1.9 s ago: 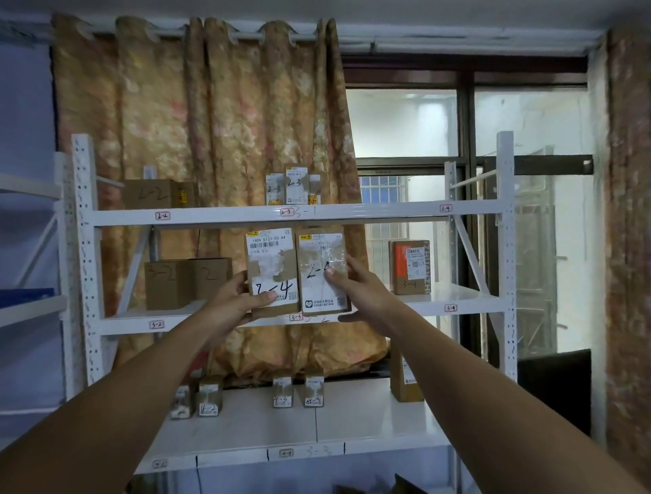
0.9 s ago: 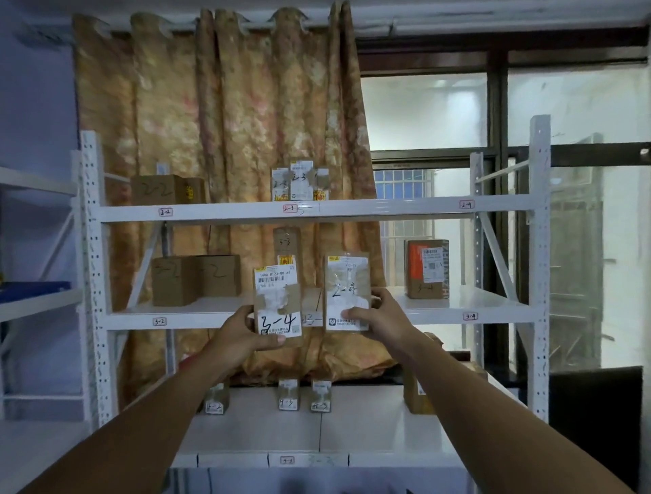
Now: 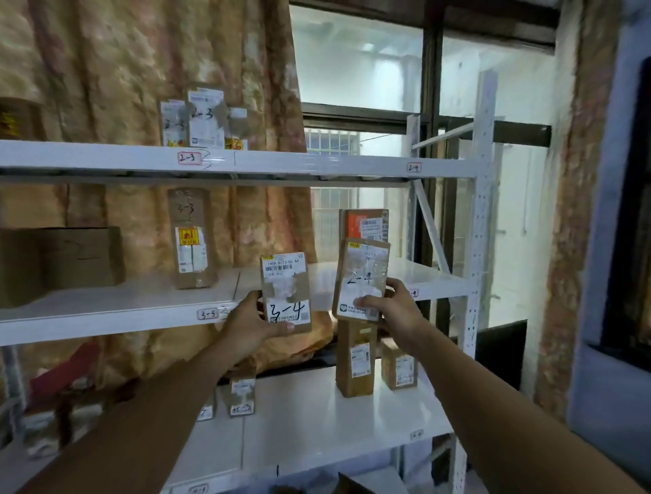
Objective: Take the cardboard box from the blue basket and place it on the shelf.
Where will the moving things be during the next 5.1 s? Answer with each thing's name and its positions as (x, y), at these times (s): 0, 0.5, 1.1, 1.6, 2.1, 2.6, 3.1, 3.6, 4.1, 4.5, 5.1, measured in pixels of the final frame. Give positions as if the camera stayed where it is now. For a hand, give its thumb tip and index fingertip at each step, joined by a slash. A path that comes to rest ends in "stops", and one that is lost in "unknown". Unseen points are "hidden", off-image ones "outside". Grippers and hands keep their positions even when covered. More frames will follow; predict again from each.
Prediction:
small cardboard box marked 3-4: (286, 292) (408, 258) (410, 260) (400, 254) (406, 253) stops
small cardboard box marked 2-4: (361, 280) (489, 230) (454, 228) (442, 232) (455, 239) (453, 237) (436, 183) (423, 130) (388, 128) (378, 134) (373, 138)
left hand: (298, 328)/(278, 300) (429, 282)/(412, 262) (438, 274)/(412, 262) (423, 269)/(399, 256) (416, 271)/(402, 264) (431, 255)/(427, 239) (422, 206)/(411, 179) (407, 150)/(394, 130) (376, 145)/(371, 135) (369, 161)/(360, 153) (364, 163)/(353, 156)
right hand: (356, 306)/(374, 284) (480, 251)/(484, 232) (450, 248)/(453, 233) (438, 249)/(443, 235) (448, 254)/(454, 242) (448, 255)/(452, 242) (435, 204)/(437, 190) (418, 149)/(422, 141) (389, 144)/(391, 143) (375, 156)/(374, 152) (377, 156)/(371, 154)

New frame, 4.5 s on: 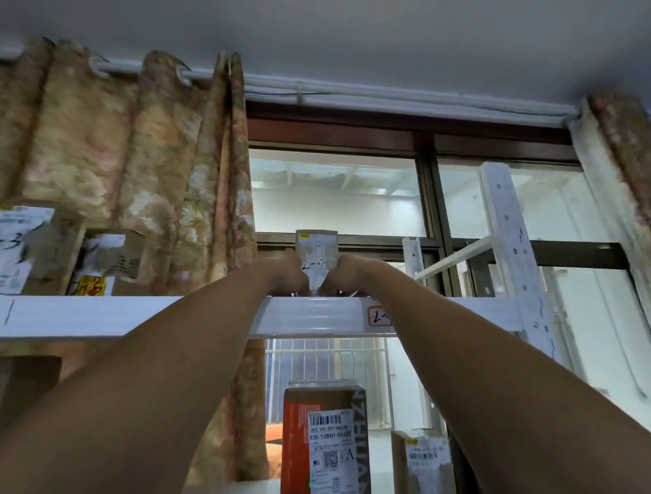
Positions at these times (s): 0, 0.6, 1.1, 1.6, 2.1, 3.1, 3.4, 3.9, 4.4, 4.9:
left hand: (307, 304)/(302, 290) (309, 305)/(300, 294) (301, 276)/(281, 265) (151, 477)/(142, 429) unknown
right hand: (321, 295)/(322, 288) (322, 294)/(319, 291) (302, 274)/(327, 275) (153, 473)/(253, 411) unknown

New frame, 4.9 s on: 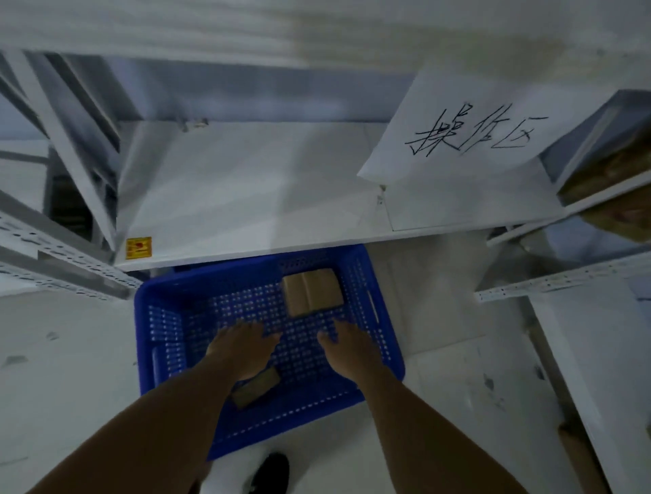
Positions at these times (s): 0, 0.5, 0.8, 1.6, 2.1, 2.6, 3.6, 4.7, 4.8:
brown cardboard box marked 3-3: (312, 291) (312, 291) (315, 286) (306, 320) (369, 261) hidden hidden hidden hidden
left hand: (272, 338)/(261, 324) (294, 310)/(278, 305) (294, 299)/(280, 303) (265, 300)/(276, 314) (299, 266)/(309, 267) unknown
right hand: (320, 329)/(337, 320) (323, 314)/(333, 306) (329, 293)/(344, 287) (328, 299)/(324, 316) (436, 227)/(406, 250) unknown

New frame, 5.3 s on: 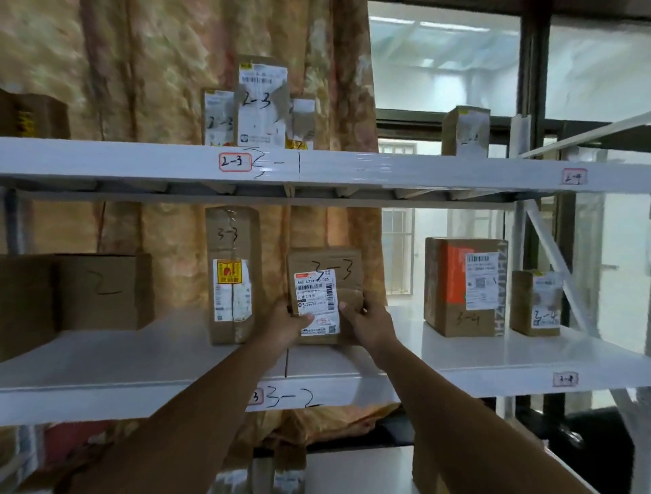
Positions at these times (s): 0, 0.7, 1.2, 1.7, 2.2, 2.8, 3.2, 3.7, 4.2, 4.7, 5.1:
left hand: (313, 315)/(312, 299) (312, 327)/(296, 315) (319, 338)/(309, 328) (315, 443)/(287, 394) unknown
right hand: (341, 301)/(349, 283) (333, 322)/(343, 308) (336, 350)/(349, 330) (369, 448)/(384, 395) unknown

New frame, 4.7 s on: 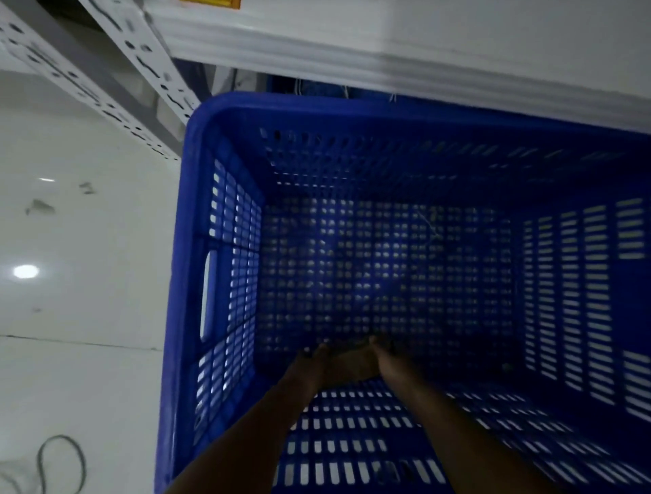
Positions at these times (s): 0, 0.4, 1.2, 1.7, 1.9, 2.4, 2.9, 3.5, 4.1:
small white-labelled cardboard box marked 2-2: (349, 364) (352, 340) hidden hidden hidden hidden hidden hidden hidden
left hand: (326, 340)/(319, 357) (323, 317)/(316, 325) unknown

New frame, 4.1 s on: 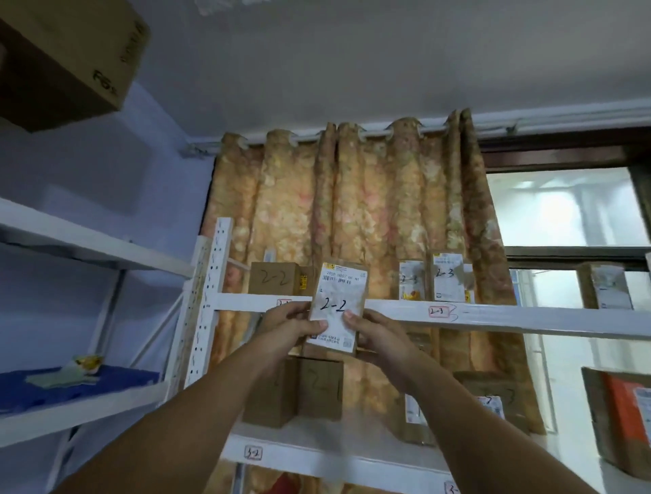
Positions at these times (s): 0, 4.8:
small white-labelled cardboard box marked 2-2: (338, 308) (306, 275)
right hand: (340, 314)/(342, 312) (315, 286)/(319, 288)

